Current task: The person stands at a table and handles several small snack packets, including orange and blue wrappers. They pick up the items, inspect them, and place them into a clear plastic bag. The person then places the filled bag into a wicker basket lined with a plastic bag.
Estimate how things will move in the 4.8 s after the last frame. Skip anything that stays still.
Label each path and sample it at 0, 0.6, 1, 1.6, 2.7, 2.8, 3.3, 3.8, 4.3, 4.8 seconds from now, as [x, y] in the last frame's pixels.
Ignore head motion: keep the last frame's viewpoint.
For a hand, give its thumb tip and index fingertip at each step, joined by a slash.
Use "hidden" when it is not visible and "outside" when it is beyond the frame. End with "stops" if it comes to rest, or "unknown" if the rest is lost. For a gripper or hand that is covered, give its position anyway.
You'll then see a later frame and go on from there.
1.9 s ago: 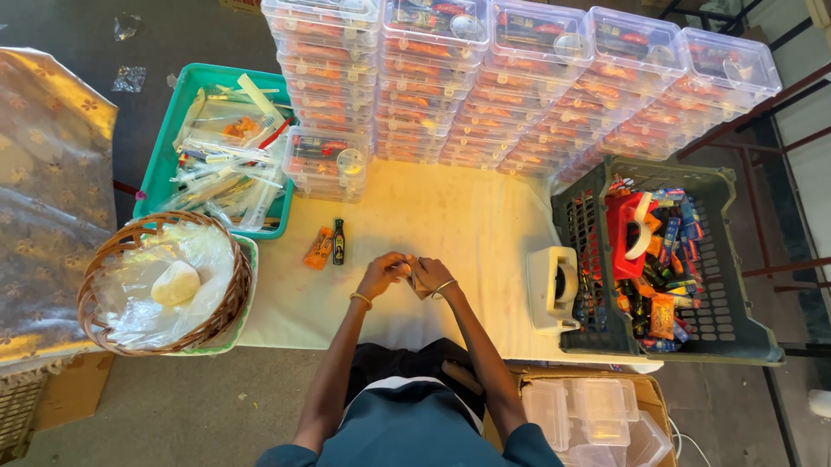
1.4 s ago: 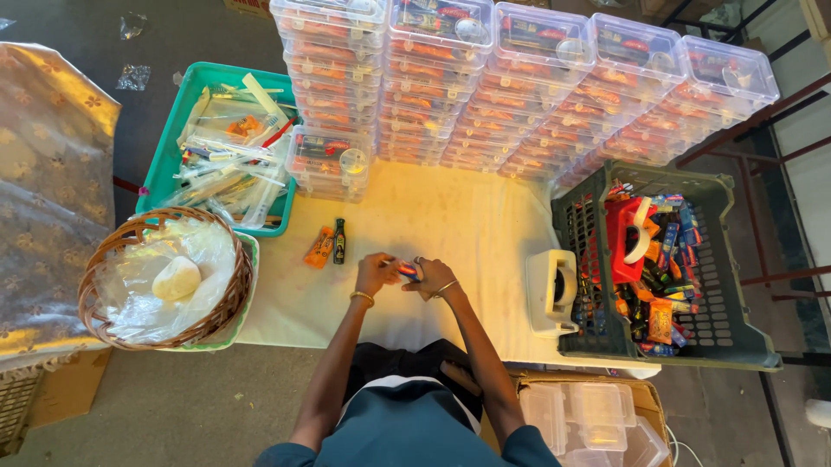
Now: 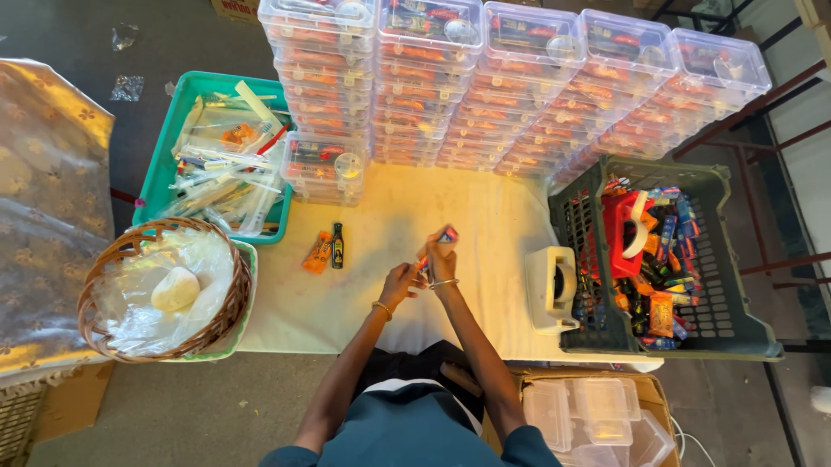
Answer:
blue and red toothpaste tube: [434, 252] [409, 258] [423, 247] [424, 245] [411, 256] [415, 257] [421, 259] [439, 253] [438, 264] [448, 254]
folded brown sandpaper piece: [443, 237] [440, 239] [423, 236] [422, 239] [436, 243] [439, 243] [452, 240] [443, 245] [461, 248] [445, 254]
left hand: [415, 262]/[419, 271] [400, 262]/[395, 250] [415, 268]/[406, 259] [409, 261]/[414, 277] [396, 253]/[395, 251] [399, 256]/[399, 260] [408, 264]/[408, 266] [403, 267]/[402, 265] [420, 270]/[421, 277] [425, 268]/[435, 281]
right hand: [425, 236]/[422, 246] [429, 238]/[426, 248] [432, 240]/[414, 238] [414, 244]/[408, 249] [456, 235]/[425, 242] [462, 236]/[430, 235] [440, 235]/[429, 243] [438, 236]/[427, 247] [455, 236]/[441, 250] [433, 242]/[429, 259]

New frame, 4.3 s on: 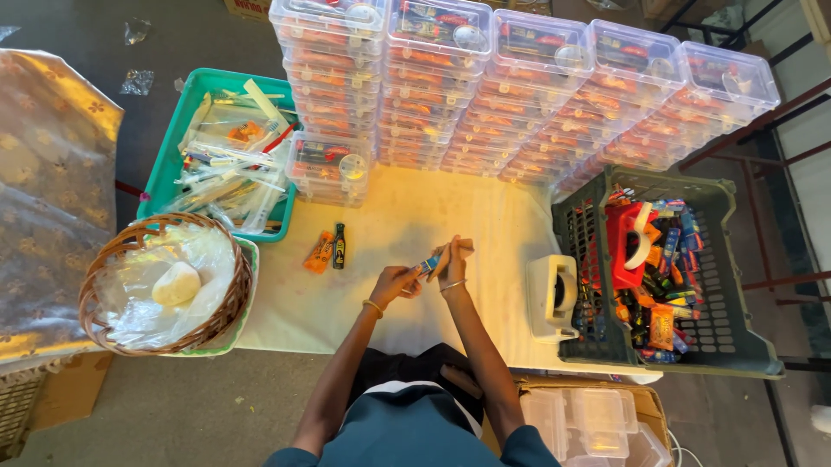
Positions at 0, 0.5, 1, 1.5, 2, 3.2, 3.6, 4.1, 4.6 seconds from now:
blue and red toothpaste tube: [432, 262] [443, 253] [377, 268] [305, 222] stops
folded brown sandpaper piece: [458, 248] [442, 253] [496, 267] [482, 274] [456, 262] stops
small clear plastic bag: hidden hidden hidden hidden hidden [225, 217] [288, 238] [374, 260] [377, 266]
left hand: [418, 270]/[420, 277] [424, 268]/[433, 281] [380, 284]/[377, 291] [364, 275]/[356, 264] [232, 279]/[231, 271] [243, 276]/[211, 269] [260, 251]/[246, 237] [365, 247]/[363, 245] [339, 240]/[337, 252]
right hand: [454, 236]/[440, 250] [432, 242]/[428, 258] [493, 251]/[490, 267] [474, 304]/[488, 296] [317, 257]/[319, 251] [246, 214]/[252, 210] [328, 223]/[333, 222] [400, 247]/[401, 242] [427, 248]/[424, 249]

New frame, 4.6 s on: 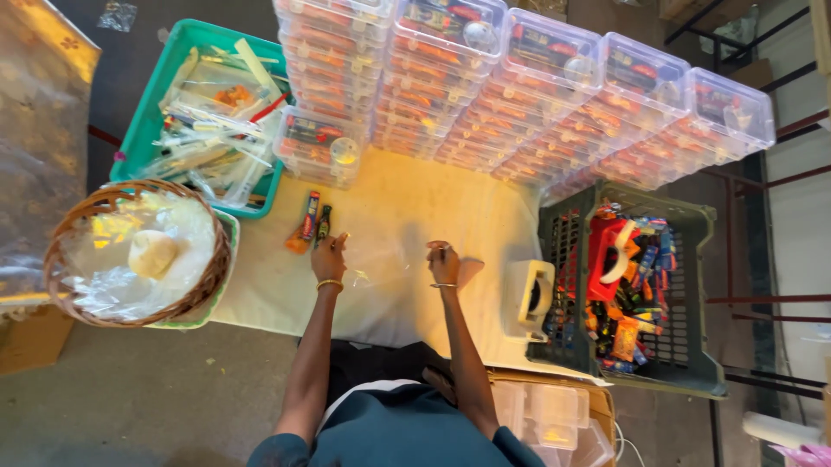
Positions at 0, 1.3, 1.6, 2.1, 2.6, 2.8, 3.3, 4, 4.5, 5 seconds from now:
small clear plastic bag: [383, 259] [407, 264] [402, 249] [406, 230] [401, 235] [397, 237] [402, 249] [396, 248] [395, 238] [405, 236]
left hand: [347, 232]/[344, 244] [397, 252]/[392, 253] [383, 232]/[385, 233] [379, 220]/[383, 223] [382, 224]/[373, 214] [411, 240]/[407, 235] [414, 244]/[409, 241] [411, 240]/[405, 239] [397, 228]/[392, 229] [409, 235]/[405, 232]
right hand: [434, 244]/[430, 244] [417, 233]/[419, 233] [416, 243]/[429, 232] [437, 231]/[436, 226] [427, 233]/[432, 241] [414, 240]/[425, 246] [414, 247]/[425, 251] [422, 243]/[426, 245] [403, 240]/[397, 240] [408, 234]/[405, 218]

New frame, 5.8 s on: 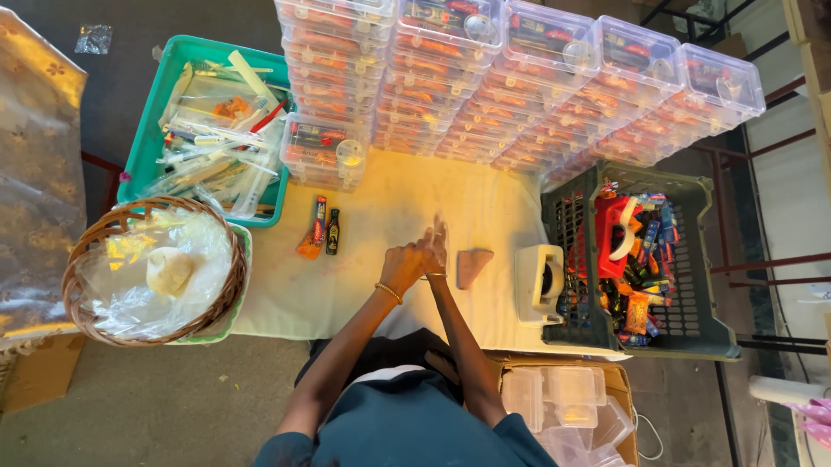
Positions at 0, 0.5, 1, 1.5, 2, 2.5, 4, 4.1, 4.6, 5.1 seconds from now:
blue and red toothpaste tube: [319, 221] [319, 221] [319, 221] [319, 221] [332, 232] [396, 223] [406, 224] [404, 222] [409, 225] [410, 224]
small clear plastic bag: [431, 236] [431, 239] [396, 242] [302, 216] [298, 206] [329, 214] [379, 234] [381, 236] [392, 242] [394, 247]
left hand: [419, 257]/[418, 243] [411, 260]/[407, 259] [377, 232]/[403, 229] [297, 208]/[302, 185] [270, 206]/[283, 187] [308, 207]/[328, 198] [365, 221]/[367, 206] [370, 229]/[370, 208] [383, 240]/[384, 223] [389, 239]/[387, 224]
right hand: [429, 228]/[445, 212] [416, 231]/[435, 207] [375, 236]/[398, 208] [345, 261]/[338, 251] [353, 255]/[357, 252] [417, 238]/[424, 231] [410, 238]/[420, 225] [410, 238]/[424, 225] [407, 242]/[433, 223] [411, 238]/[432, 229]

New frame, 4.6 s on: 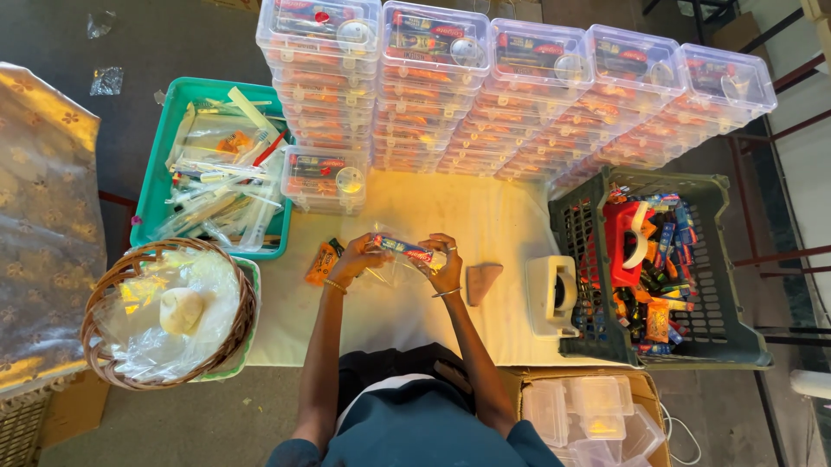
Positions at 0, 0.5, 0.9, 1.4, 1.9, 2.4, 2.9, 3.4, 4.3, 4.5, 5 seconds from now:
blue and red toothpaste tube: [401, 248] [405, 245] [393, 242] [312, 222] [306, 229] [359, 233] [384, 230] [388, 228] [384, 222] [375, 219] [312, 223]
small black bottle: [336, 245] [336, 245] [336, 245] [336, 245] [360, 256] [429, 233] [463, 231] [431, 239] [381, 236] [371, 233] [303, 239]
small clear plastic bag: [395, 259] [398, 264] [393, 258] [334, 236] [329, 242] [364, 239] [396, 244] [399, 243] [396, 240] [390, 236] [332, 238]
left hand: [386, 257]/[386, 240] [392, 256]/[390, 240] [380, 239]/[381, 240] [317, 232]/[323, 235] [300, 242]/[313, 236] [350, 241]/[347, 241] [370, 232]/[372, 231] [371, 228]/[376, 226] [384, 238]/[377, 227] [378, 235]/[370, 224] [320, 239]/[307, 228]
right hand: [409, 259]/[433, 238] [414, 254]/[434, 243] [413, 257]/[423, 239] [384, 255]/[397, 233] [377, 268]/[377, 262] [435, 230]/[428, 226] [459, 220]/[471, 214] [449, 216]/[445, 218] [424, 223]/[417, 227] [413, 232]/[413, 234] [365, 257]/[371, 251]

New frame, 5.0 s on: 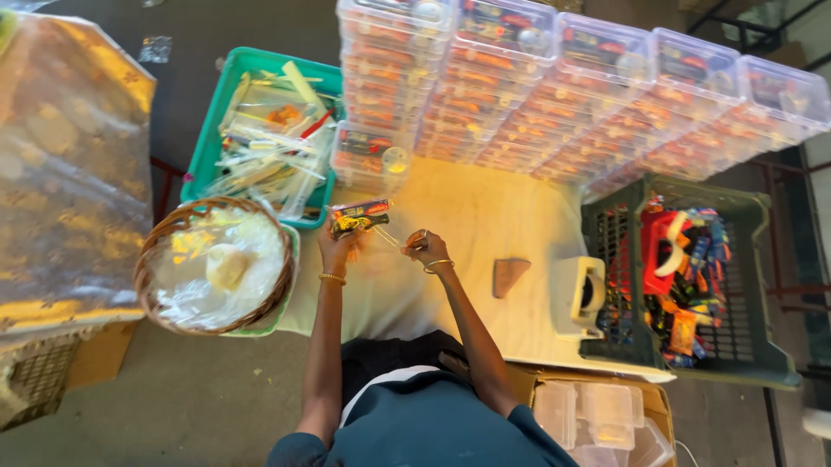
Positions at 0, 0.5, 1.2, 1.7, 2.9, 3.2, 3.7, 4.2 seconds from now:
blue and red toothpaste tube: [362, 209] [345, 207] [419, 214] [428, 218] [440, 222] [439, 218] [434, 215] [469, 252]
small black bottle: [360, 223] [349, 221] [420, 229] [429, 231] [438, 234] [438, 231] [434, 227] [460, 252]
small orange packet: [353, 248] [375, 253] [498, 231] [485, 239] [450, 253] [444, 249] [437, 244] [446, 257]
small clear plastic bag: [370, 227] [361, 224] [429, 231] [438, 237] [440, 242] [439, 239] [440, 234] [459, 254]
left hand: [359, 227]/[347, 215] [348, 228]/[341, 217] [416, 236]/[415, 226] [423, 240]/[421, 233] [433, 249]/[430, 237] [432, 248]/[429, 231] [425, 244]/[424, 235] [435, 254]/[446, 255]
right hand: [400, 250]/[405, 245] [381, 257]/[370, 245] [499, 227]/[506, 227] [493, 228]/[498, 221] [468, 248]/[464, 244] [463, 249]/[461, 244] [486, 240]/[493, 230] [467, 267]/[468, 248]

